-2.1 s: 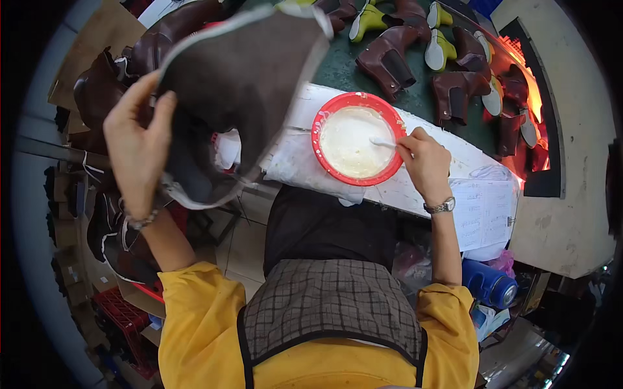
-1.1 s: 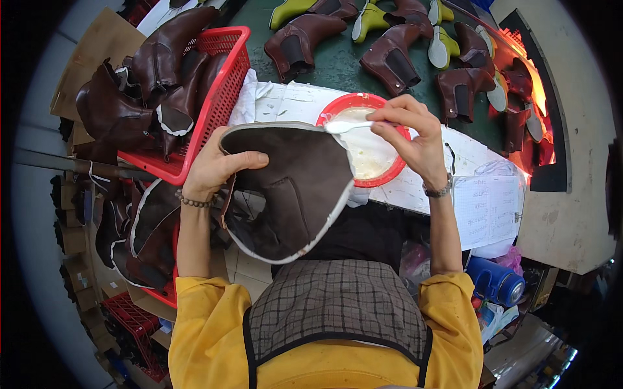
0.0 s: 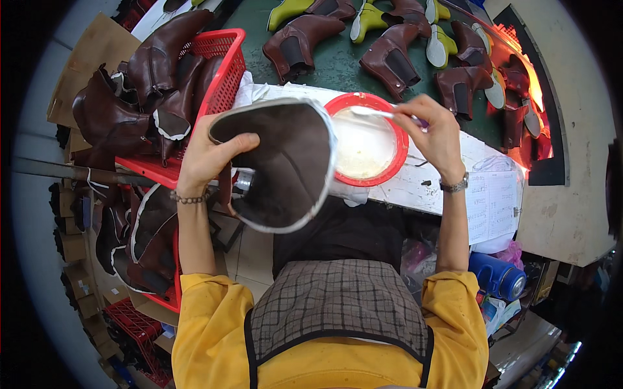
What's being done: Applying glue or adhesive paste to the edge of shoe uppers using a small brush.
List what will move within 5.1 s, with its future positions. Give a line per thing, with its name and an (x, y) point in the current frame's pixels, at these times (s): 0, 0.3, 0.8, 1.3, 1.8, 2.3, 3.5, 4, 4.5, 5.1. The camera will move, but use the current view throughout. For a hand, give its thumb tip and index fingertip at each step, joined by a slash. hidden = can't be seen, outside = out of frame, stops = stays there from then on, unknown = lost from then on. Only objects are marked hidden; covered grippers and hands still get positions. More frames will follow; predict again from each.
small white glue brush: (380, 114) (391, 136) (386, 135) (394, 137) (374, 94) (391, 85) (384, 120) (373, 135) (398, 145) (369, 119)
brown leather boot upper: (275, 163) (273, 140) (246, 127) (258, 113) (297, 122) (297, 106) (282, 171) (284, 184) (282, 175) (313, 176)
left hand: (255, 140)/(260, 123) (273, 160)/(234, 107) (233, 136)/(213, 127) (263, 155)/(229, 118) (272, 177)/(247, 141) (285, 179)/(237, 138) (227, 199)/(215, 146) (231, 203)/(224, 145) (221, 212)/(219, 150) (245, 163)/(253, 130)
right hand: (397, 119)/(397, 111) (405, 139)/(408, 137) (398, 139)/(401, 137) (408, 144)/(415, 138) (390, 105)/(393, 94) (406, 101)/(409, 90) (401, 127)/(398, 120) (390, 139)/(388, 128) (411, 147)/(409, 135) (391, 125)/(390, 112)

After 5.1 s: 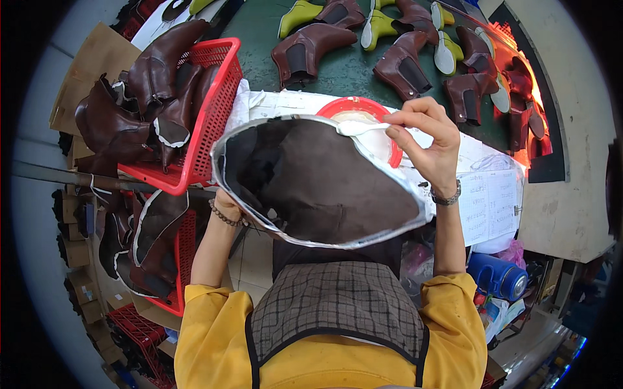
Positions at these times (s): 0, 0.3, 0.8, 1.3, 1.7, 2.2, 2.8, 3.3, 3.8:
small white glue brush: (371, 126) (380, 134) (329, 130) (420, 111) (417, 122) (422, 108) (428, 112) (389, 138) (398, 143)
brown leather boot upper: (316, 182) (329, 187) (358, 208) (274, 14) (263, 7) (285, 9) stops
brown leather boot upper: (160, 231) (160, 231) (160, 231) (160, 231) (160, 231) (160, 231) (156, 232) (216, 129) (280, 126)
left hand: (248, 168)/(257, 135) (239, 171)/(268, 155) (288, 221)/(323, 205) (276, 21)/(270, 15) (267, 14)/(241, 2) (321, 48)/(280, 50) (170, 256)/(163, 246) (222, 170)/(216, 140) (304, 157)/(308, 127)
right hand: (393, 132)/(392, 119) (400, 136)/(400, 124) (353, 123)/(346, 114) (418, 125)/(414, 126) (415, 135)/(412, 134) (421, 120)/(418, 119) (426, 122)/(420, 122) (404, 142)/(406, 140) (413, 153)/(416, 144)

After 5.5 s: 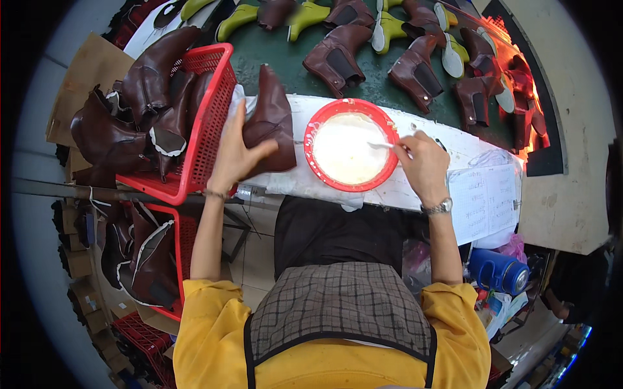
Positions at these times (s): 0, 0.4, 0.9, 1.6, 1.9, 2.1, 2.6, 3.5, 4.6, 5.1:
small white glue brush: (386, 145) (387, 143) (353, 100) (349, 160) (371, 135) (357, 123) (342, 118) (382, 128) (427, 120) (408, 114)
brown leather boot upper: (270, 126) (262, 121) (295, 133) (292, 96) (260, 145) (273, 172) (303, 192) (285, 173) (270, 52) (270, 52)
left hand: (273, 144)/(242, 99) (264, 158)/(242, 111) (275, 190)/(251, 140) (272, 150)/(263, 108) (230, 208)/(225, 157) (244, 194)/(250, 145) (251, 225)/(278, 180) (230, 199)/(266, 153) (248, 61)/(236, 40) unknown
right hand: (399, 148)/(402, 146) (399, 148)/(404, 145) (368, 113)/(371, 103) (365, 163)/(367, 156) (390, 139)/(392, 134) (366, 125)/(367, 117) (362, 125)/(358, 113) (390, 133)/(391, 121) (424, 134)/(421, 134) (406, 125)/(403, 130)

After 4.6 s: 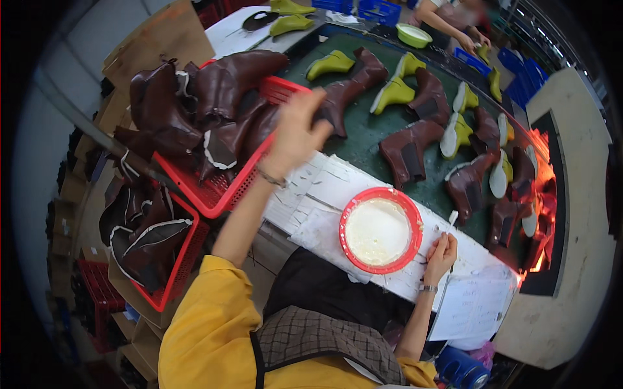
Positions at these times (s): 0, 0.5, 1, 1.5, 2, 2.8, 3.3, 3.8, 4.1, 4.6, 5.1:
small white glue brush: (452, 224) (437, 215) (437, 210) (439, 212) (445, 220) (398, 240) (388, 253) (411, 244) (418, 237) (394, 234) (422, 224)
brown leather boot upper: (232, 83) hidden hidden hidden (320, 227) (336, 283) (343, 246) (325, 207) (323, 205) (322, 213) (364, 238)
right hand: (445, 236)/(442, 234) (433, 225)/(428, 227) (433, 221)/(429, 224) (433, 225)/(431, 226) (434, 235)/(434, 228) (416, 246)/(420, 238) (403, 258)/(408, 251) (420, 250)/(423, 247) (423, 251)/(428, 247) (401, 245)/(403, 239) (427, 235)/(435, 227)

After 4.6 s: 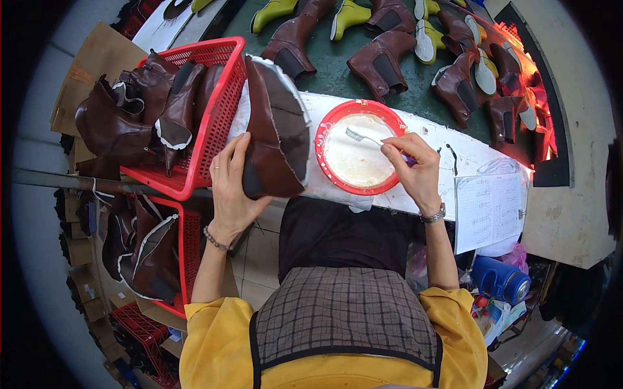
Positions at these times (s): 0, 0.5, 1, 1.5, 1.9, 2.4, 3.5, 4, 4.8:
small white glue brush: (372, 140) (395, 117) (373, 174) (395, 146) (389, 141) (387, 128) (382, 137) (340, 142) (389, 127)
brown leather boot upper: (276, 131) (319, 135) (318, 98) (284, 144) (268, 166) (276, 178) (325, 199) (346, 215) (314, 101)
left hand: (267, 190)/(249, 135) (299, 207)/(265, 144) (304, 144)/(278, 117) (245, 206)/(229, 137) (246, 207)/(246, 150) (248, 211)/(247, 159) (268, 199)/(283, 158) (271, 196)/(301, 167) (299, 162)/(282, 122)
right hand: (384, 150)/(385, 143) (405, 127)/(410, 116) (390, 179)/(393, 166) (412, 148)/(413, 145) (402, 146)/(401, 135) (402, 136)/(404, 129) (396, 141)/(398, 129) (364, 139)/(361, 125) (404, 144)/(408, 131)

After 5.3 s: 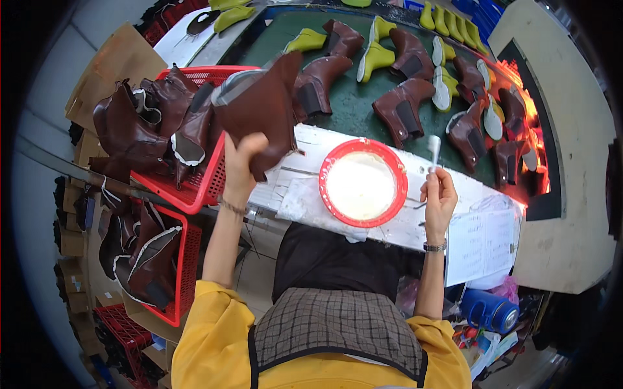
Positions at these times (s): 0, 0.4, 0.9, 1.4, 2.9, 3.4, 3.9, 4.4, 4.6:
small white glue brush: (434, 159) (432, 166) (435, 180) (432, 179) (436, 157) stops
brown leather boot upper: (342, 39) (342, 39) (342, 39) (347, 44) (257, 49) stops
brown leather boot upper: (261, 112) (263, 16) (279, 16) (283, 35) hidden hidden hidden hidden hidden
brown leather boot upper: (110, 169) (110, 169) (110, 169) (110, 169) (110, 169) (105, 187) (96, 156) (196, 112) (196, 112)
left hand: (262, 136)/(247, 108) (251, 20)/(253, 22) (271, 19)/(264, 12) (349, 58)/(335, 40) (155, 231)/(134, 221) (109, 178)/(102, 176) (90, 167)/(82, 166) (161, 183)/(149, 164) (163, 266)/(150, 254)
right hand: (428, 176)/(427, 172) (429, 179)/(428, 178) (430, 192)/(431, 190) (428, 192)/(430, 190) (432, 169)/(432, 167) (432, 169)/(433, 168) (433, 167)/(433, 167) (431, 168)/(431, 166) (429, 172)/(429, 169)

